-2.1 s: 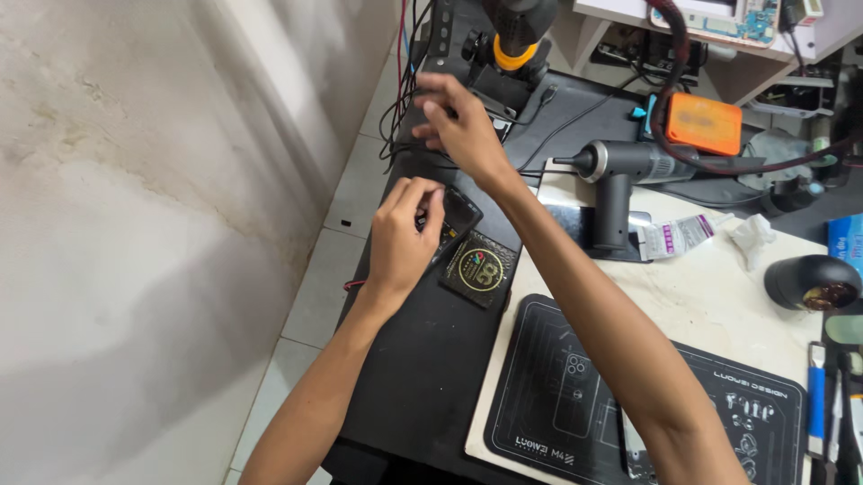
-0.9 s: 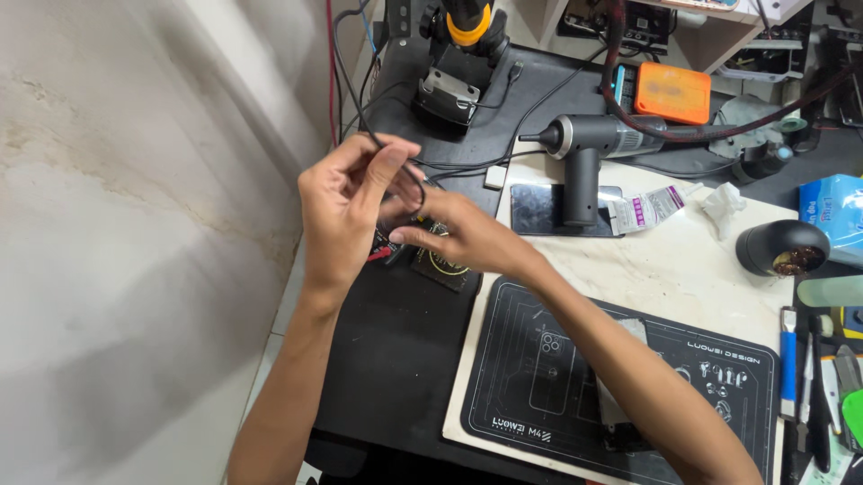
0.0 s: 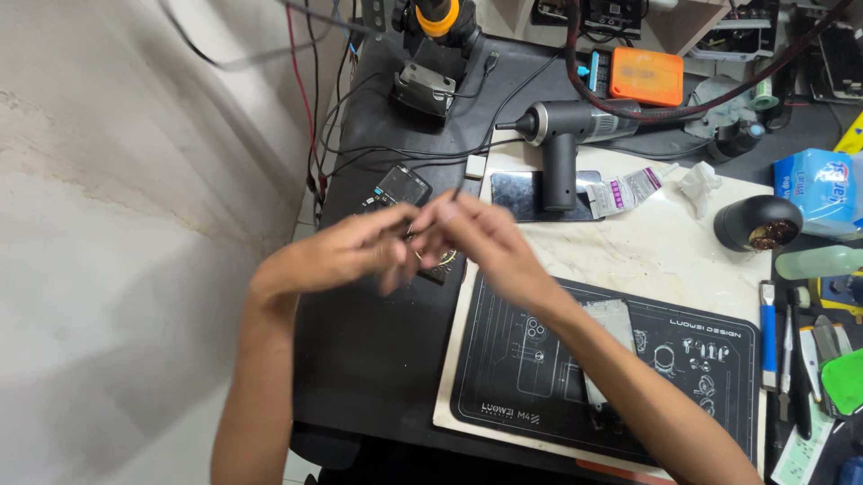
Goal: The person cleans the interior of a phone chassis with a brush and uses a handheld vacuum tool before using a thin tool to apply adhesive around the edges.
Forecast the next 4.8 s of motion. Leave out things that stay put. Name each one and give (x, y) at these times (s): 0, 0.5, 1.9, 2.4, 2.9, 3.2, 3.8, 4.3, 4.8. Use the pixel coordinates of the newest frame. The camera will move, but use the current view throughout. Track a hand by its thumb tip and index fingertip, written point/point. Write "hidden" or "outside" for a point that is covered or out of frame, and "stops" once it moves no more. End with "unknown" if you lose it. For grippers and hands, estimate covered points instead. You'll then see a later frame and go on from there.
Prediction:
black handheld vacuum: (572, 127) (572, 127) (606, 134) (701, 182) (623, 190) (628, 187) (619, 194) stops
black charging cable: (411, 232) (262, 188) (491, 221) (514, 249) (600, 254) (619, 254) (622, 259) (610, 262) (609, 260)
left hand: (408, 249)/(436, 241) (210, 187)/(209, 179) (528, 219)/(522, 205) (547, 253)/(548, 236) (603, 267)/(599, 248) (618, 267)/(623, 249) (618, 273)/(621, 254) (601, 273)/(607, 260) (603, 273)/(608, 256)
right hand: (447, 215)/(423, 230) (491, 197)/(471, 214) (583, 204)/(621, 170) (707, 281)/(671, 232) (677, 244)/(615, 237) (672, 250)/(611, 240) (661, 252)/(611, 246) (657, 257)/(603, 255) (652, 255)/(603, 257)

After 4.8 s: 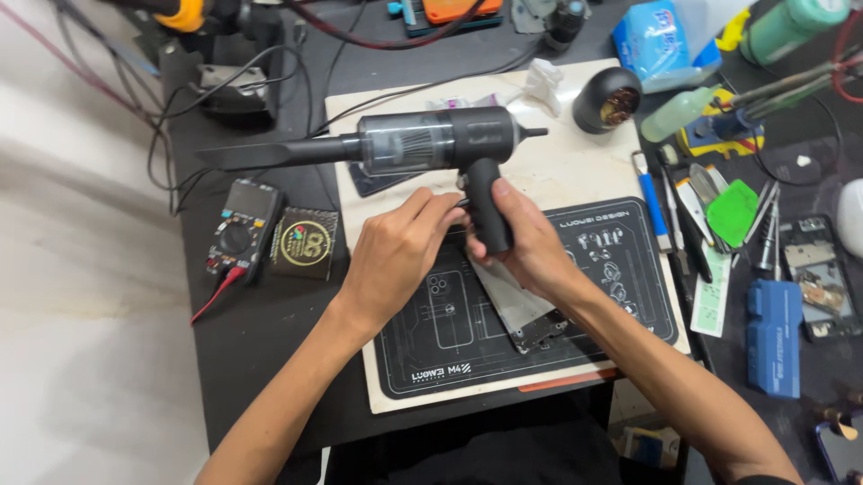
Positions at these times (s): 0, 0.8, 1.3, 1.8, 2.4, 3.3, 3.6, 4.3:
black handheld vacuum: (448, 140) (523, 92) (541, 77) (514, 108) (463, 41) (448, 52) stops
black charging cable: (460, 203) (396, 193) (356, 179) (263, 158) (231, 185) (262, 152) stops
grey phone chassis: (519, 299) (519, 299) (519, 299) (519, 299) (519, 299) (519, 299) (519, 299) (528, 276)
white and purple adhesive tube: (469, 104) (469, 104) (469, 104) (469, 104) (469, 104) (469, 104) (497, 124) (550, 156)
left hand: (455, 220)/(454, 202) (342, 225)/(343, 214) (358, 209)/(361, 200) (127, 168)/(120, 150) (118, 232)/(139, 196) (373, 206)/(386, 186) (459, 227)/(472, 208) (489, 284)/(526, 210)
right hand: (502, 181)/(466, 198) (580, 127)/(528, 153) (602, 121)/(546, 146) (567, 132)/(533, 152) (482, 54)/(477, 82) (494, 120)/(527, 76) (521, 136)/(535, 105) (593, 252)/(583, 238)

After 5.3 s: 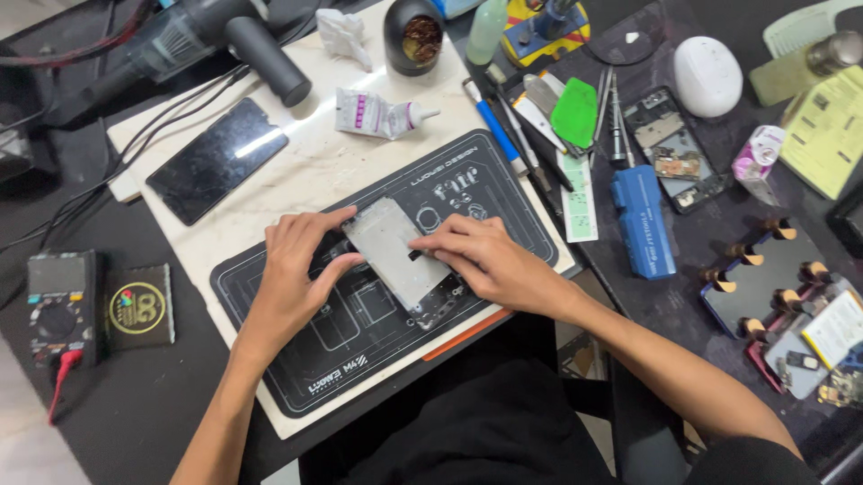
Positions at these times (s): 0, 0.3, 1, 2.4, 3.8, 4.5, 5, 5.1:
grey phone chassis: (402, 260) (418, 251) (381, 302) (307, 288) (176, 307) (215, 311) (281, 293) (288, 292)
small black brush: (542, 155) (542, 155) (486, 220) (421, 246) (314, 278) (339, 347) (437, 233) (425, 174)
left hand: (362, 262)/(350, 213) (370, 254)/(356, 215) (304, 272)/(306, 267) (228, 258)/(242, 242) (132, 275)/(142, 247) (156, 271)/(168, 249) (216, 257)/(218, 238) (221, 254)/(224, 235)
right hand: (442, 263)/(414, 248) (538, 154)/(542, 122) (510, 235)/(474, 213) (461, 256)/(420, 243) (338, 295)/(308, 283) (380, 343)/(334, 341) (442, 234)/(447, 218) (458, 190)/(434, 179)

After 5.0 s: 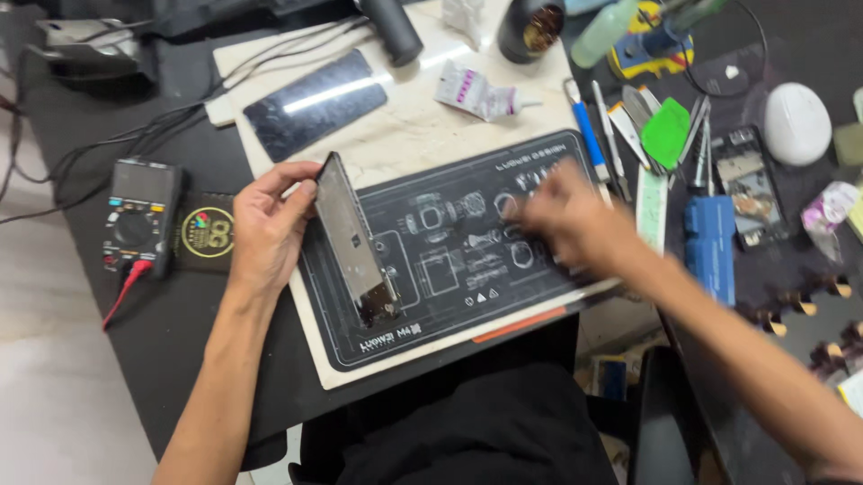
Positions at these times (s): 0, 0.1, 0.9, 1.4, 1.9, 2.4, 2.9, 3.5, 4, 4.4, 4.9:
grey phone chassis: (355, 240) (362, 240) (386, 226) (388, 228) (377, 228) (375, 230) (374, 230) (369, 232) (365, 231) (369, 229) (377, 228)
small black brush: (510, 216) (524, 153) (566, 194) (542, 223) (533, 191) (489, 181) (535, 189) (486, 158) (462, 153) (498, 164) (507, 78)
left hand: (312, 189)/(317, 171) (318, 187)/(323, 169) (334, 182)/(341, 167) (334, 184)/(342, 169) (322, 185)/(329, 170) (316, 189)/(323, 173) (317, 187)/(326, 171) (312, 188)/(320, 170) (306, 185)/(315, 167) (312, 184)/(319, 167) (325, 183)/(332, 167)
right hand: (527, 214)/(532, 201) (564, 173)/(545, 157) (598, 211)/(567, 198) (575, 231)/(551, 220) (560, 209)/(558, 197) (534, 206)/(508, 181) (576, 204)/(557, 184) (519, 179)/(501, 158) (498, 182)/(483, 160) (534, 192)/(521, 171) (505, 124)/(523, 75)

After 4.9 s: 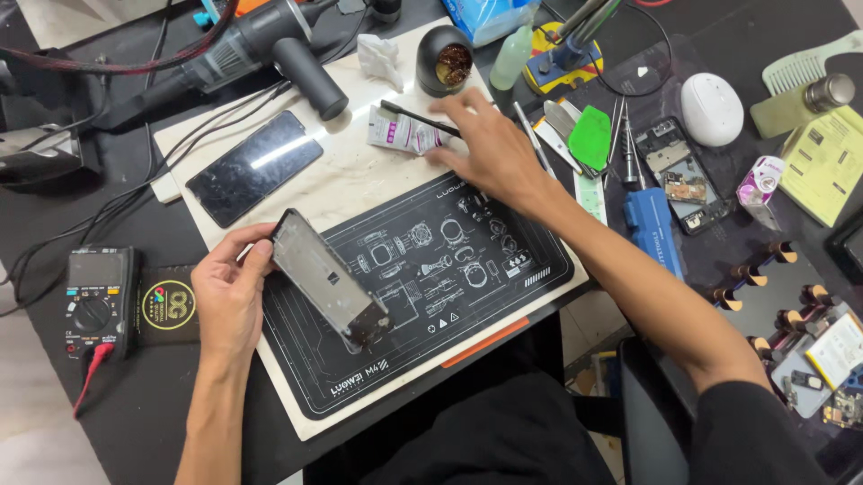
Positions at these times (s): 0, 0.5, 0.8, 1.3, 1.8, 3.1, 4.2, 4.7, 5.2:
grey phone chassis: (328, 278) (426, 267) (448, 265) (450, 266) (448, 267) (450, 268) (446, 270) (426, 253) (352, 253)
small black brush: (425, 119) (648, 120) (637, 136) (523, 139) (553, 137) (552, 128) (525, 129) (461, 146) (412, 147)
white and purple adhesive tube: (409, 132) (617, 114) (658, 108) (654, 131) stops
left hand: (269, 244)/(274, 227) (377, 218)/(390, 205) (401, 216)/(415, 206) (402, 221)/(416, 210) (401, 220)/(413, 210) (402, 222)/(416, 211) (397, 223)/(413, 212) (368, 210)/(381, 196) (288, 218)/(298, 200)
right hand: (432, 160)/(439, 114) (629, 149)/(655, 121) (618, 151)/(650, 126) (529, 160)/(547, 153) (554, 154)/(578, 143) (558, 151)/(576, 143) (532, 167)/(523, 140) (494, 185)/(480, 154) (451, 180)/(431, 154)

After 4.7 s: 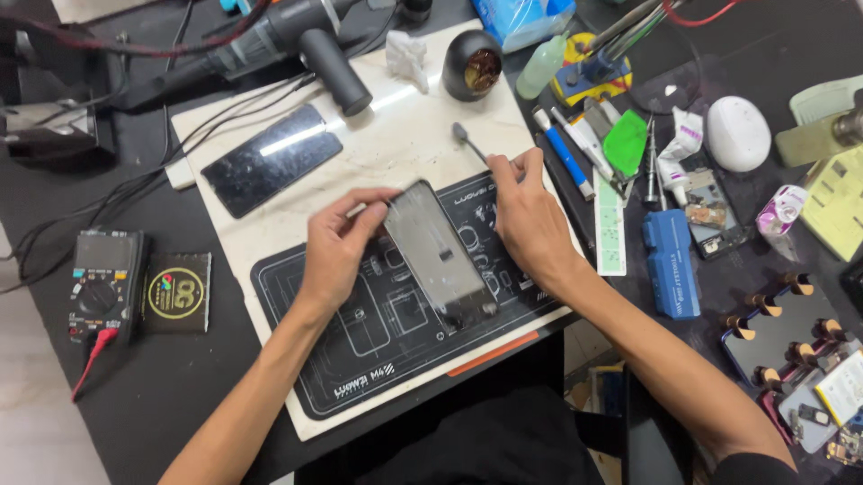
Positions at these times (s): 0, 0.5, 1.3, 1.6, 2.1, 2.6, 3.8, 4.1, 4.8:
grey phone chassis: (438, 256) (364, 251) (338, 253) (335, 253) (334, 252) (338, 253) (334, 259) stops
small black brush: (480, 152) (430, 150) (504, 187) (429, 203) (444, 177) (430, 215) (363, 232) (428, 157) (448, 175)
left hand: (383, 209)/(397, 196) (303, 212)/(313, 195) (288, 213)/(297, 195) (286, 211)/(295, 194) (284, 212)/(293, 194) (288, 213)/(297, 196) stops
right hand: (510, 193)/(498, 161) (467, 185)/(449, 157) (523, 217)/(517, 194) (454, 228)/(445, 207) (484, 193)/(456, 176) (480, 220)/(446, 204) (426, 245)/(386, 227) (463, 183)/(437, 158) (496, 198)/(472, 175)

